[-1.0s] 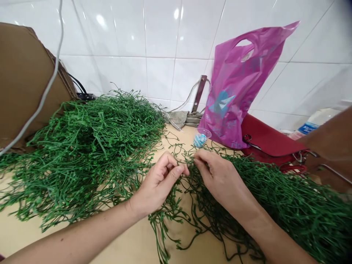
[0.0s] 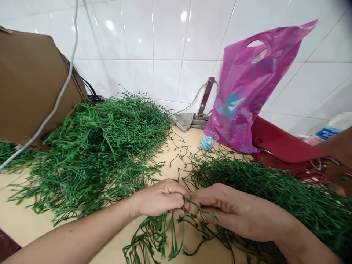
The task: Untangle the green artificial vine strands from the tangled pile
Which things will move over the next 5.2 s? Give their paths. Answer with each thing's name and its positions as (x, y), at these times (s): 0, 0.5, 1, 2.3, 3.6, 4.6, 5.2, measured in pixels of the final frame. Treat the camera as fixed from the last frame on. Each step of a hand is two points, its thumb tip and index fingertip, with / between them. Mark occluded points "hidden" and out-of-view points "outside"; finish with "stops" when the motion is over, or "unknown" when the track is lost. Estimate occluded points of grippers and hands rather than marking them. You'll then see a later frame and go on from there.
bunch of green artificial vine strands: (157, 227) (156, 213) (153, 215) (156, 214) (169, 216) (166, 218) (163, 218)
left hand: (183, 205)/(180, 213) (188, 172)/(185, 167) (191, 173)/(183, 173) (192, 181)/(181, 199) (188, 173)/(185, 169) (197, 187)/(184, 187) (195, 186)/(184, 187)
right hand: (194, 215)/(197, 230) (206, 175)/(206, 185) (200, 167)/(194, 162) (187, 185)/(194, 206) (191, 184)/(184, 176) (187, 184)/(192, 185) (188, 182)/(191, 183)

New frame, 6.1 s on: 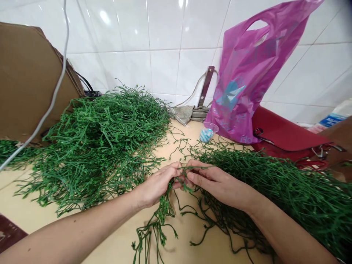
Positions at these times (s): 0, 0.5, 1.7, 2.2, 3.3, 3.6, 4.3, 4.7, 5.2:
bunch of green artificial vine strands: (162, 208) (164, 211) (145, 203) (166, 204) (162, 201) (161, 201) (159, 204) (159, 199) (159, 198)
left hand: (184, 172)/(184, 179) (188, 167)/(188, 166) (175, 159)/(164, 170) (182, 161)/(186, 159) (188, 165)/(183, 166) (187, 162)/(181, 170) (189, 168)/(183, 175) (182, 158)/(175, 169) (184, 162)/(175, 167)
right hand: (185, 173)/(185, 185) (185, 174)/(180, 174) (183, 185)/(199, 197) (203, 167)/(199, 170) (187, 170)/(186, 174) (187, 168)/(188, 171) (183, 170)/(187, 174) (185, 166)/(195, 180) (185, 165)/(187, 169)

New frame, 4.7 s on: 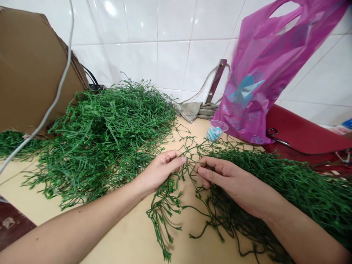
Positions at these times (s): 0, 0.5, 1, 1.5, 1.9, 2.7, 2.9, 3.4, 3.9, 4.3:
bunch of green artificial vine strands: (166, 198) (165, 197) (164, 202) (167, 211) (167, 204) (167, 206) (168, 204) (167, 209) (153, 195) (167, 200)
left hand: (191, 157)/(182, 168) (193, 161)/(183, 166) (196, 167)/(189, 170) (196, 175)/(191, 179) (194, 166)/(186, 175) (192, 169)/(191, 170) (191, 169)/(191, 169) (189, 176)/(187, 180) (189, 155)/(179, 168) (198, 162)/(187, 169)
right hand: (194, 165)/(204, 181) (193, 164)/(195, 169) (197, 166)/(193, 168) (205, 169)/(198, 168) (198, 169)/(191, 170) (195, 173)/(191, 179) (193, 170)/(193, 178) (197, 173)/(191, 176) (202, 165)/(208, 186) (212, 155)/(204, 152)

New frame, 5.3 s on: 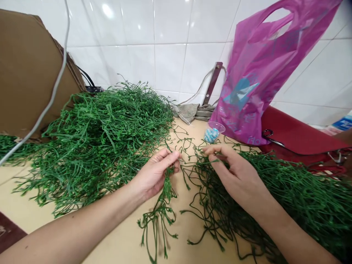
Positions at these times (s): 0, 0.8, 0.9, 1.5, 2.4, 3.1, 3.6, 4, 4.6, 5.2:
bunch of green artificial vine strands: (162, 202) (165, 207) (165, 208) (160, 197) (188, 176) (175, 161) (187, 136) (203, 165) (197, 185) (194, 176)
left hand: (180, 149)/(177, 156) (182, 153)/(182, 160) (177, 149)/(178, 158) (164, 141)/(179, 147) (200, 191)/(200, 162) (171, 147)/(174, 148) (182, 123)/(191, 118) (211, 131)/(210, 140) (209, 166)/(202, 172) (201, 172)/(197, 160)
right hand: (207, 154)/(203, 157) (187, 172)/(184, 187) (189, 174)/(188, 190) (204, 166)/(198, 166) (203, 162)/(197, 160) unknown

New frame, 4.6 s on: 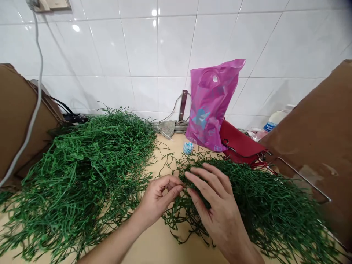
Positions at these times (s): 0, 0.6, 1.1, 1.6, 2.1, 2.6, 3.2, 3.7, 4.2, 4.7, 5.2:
bunch of green artificial vine strands: (177, 202) (175, 194) (176, 193) (177, 195) (176, 197) (172, 198) (172, 200) (169, 203) (172, 200) (176, 201) (170, 208)
left hand: (183, 186)/(181, 189) (180, 190)/(176, 180) (181, 193)/(182, 183) (183, 193)/(181, 187) (181, 191)/(183, 187) (180, 189)/(178, 190) (179, 190)/(180, 195) (177, 188)/(173, 196) (178, 188)/(177, 194) (184, 199)/(180, 199) (184, 202)/(168, 209)
right hand: (193, 187)/(188, 177) (200, 185)/(193, 182) (192, 191)/(186, 192) (193, 186)/(191, 189) (191, 187)/(192, 189) (203, 191)/(196, 183) (190, 193)/(186, 192) (217, 187)/(210, 192) (196, 193)/(180, 180) (192, 195)/(180, 188) (185, 204)/(187, 224)

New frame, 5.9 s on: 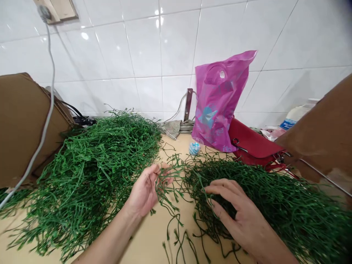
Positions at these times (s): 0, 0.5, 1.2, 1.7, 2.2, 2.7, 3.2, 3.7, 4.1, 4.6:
bunch of green artificial vine strands: (168, 182) (172, 179) (175, 180) (177, 175) (190, 185) (191, 187) (193, 188) (192, 186) (196, 190) (181, 166)
left hand: (158, 163)/(165, 170) (171, 173)/(168, 162) (170, 177)/(165, 164) (180, 179)/(179, 193) (185, 195)/(185, 199) (187, 191)/(184, 195) (191, 192)/(184, 195) (189, 191)/(183, 194) (192, 198)/(189, 201) (177, 177)/(174, 180)
right hand: (212, 196)/(206, 197) (221, 196)/(215, 189) (207, 191)/(203, 191) (184, 209)/(178, 208) (196, 198)/(192, 188) (194, 196)/(191, 197) (193, 194)/(191, 195) (192, 197)/(190, 202) (198, 205)/(195, 211) (217, 187)/(216, 187)

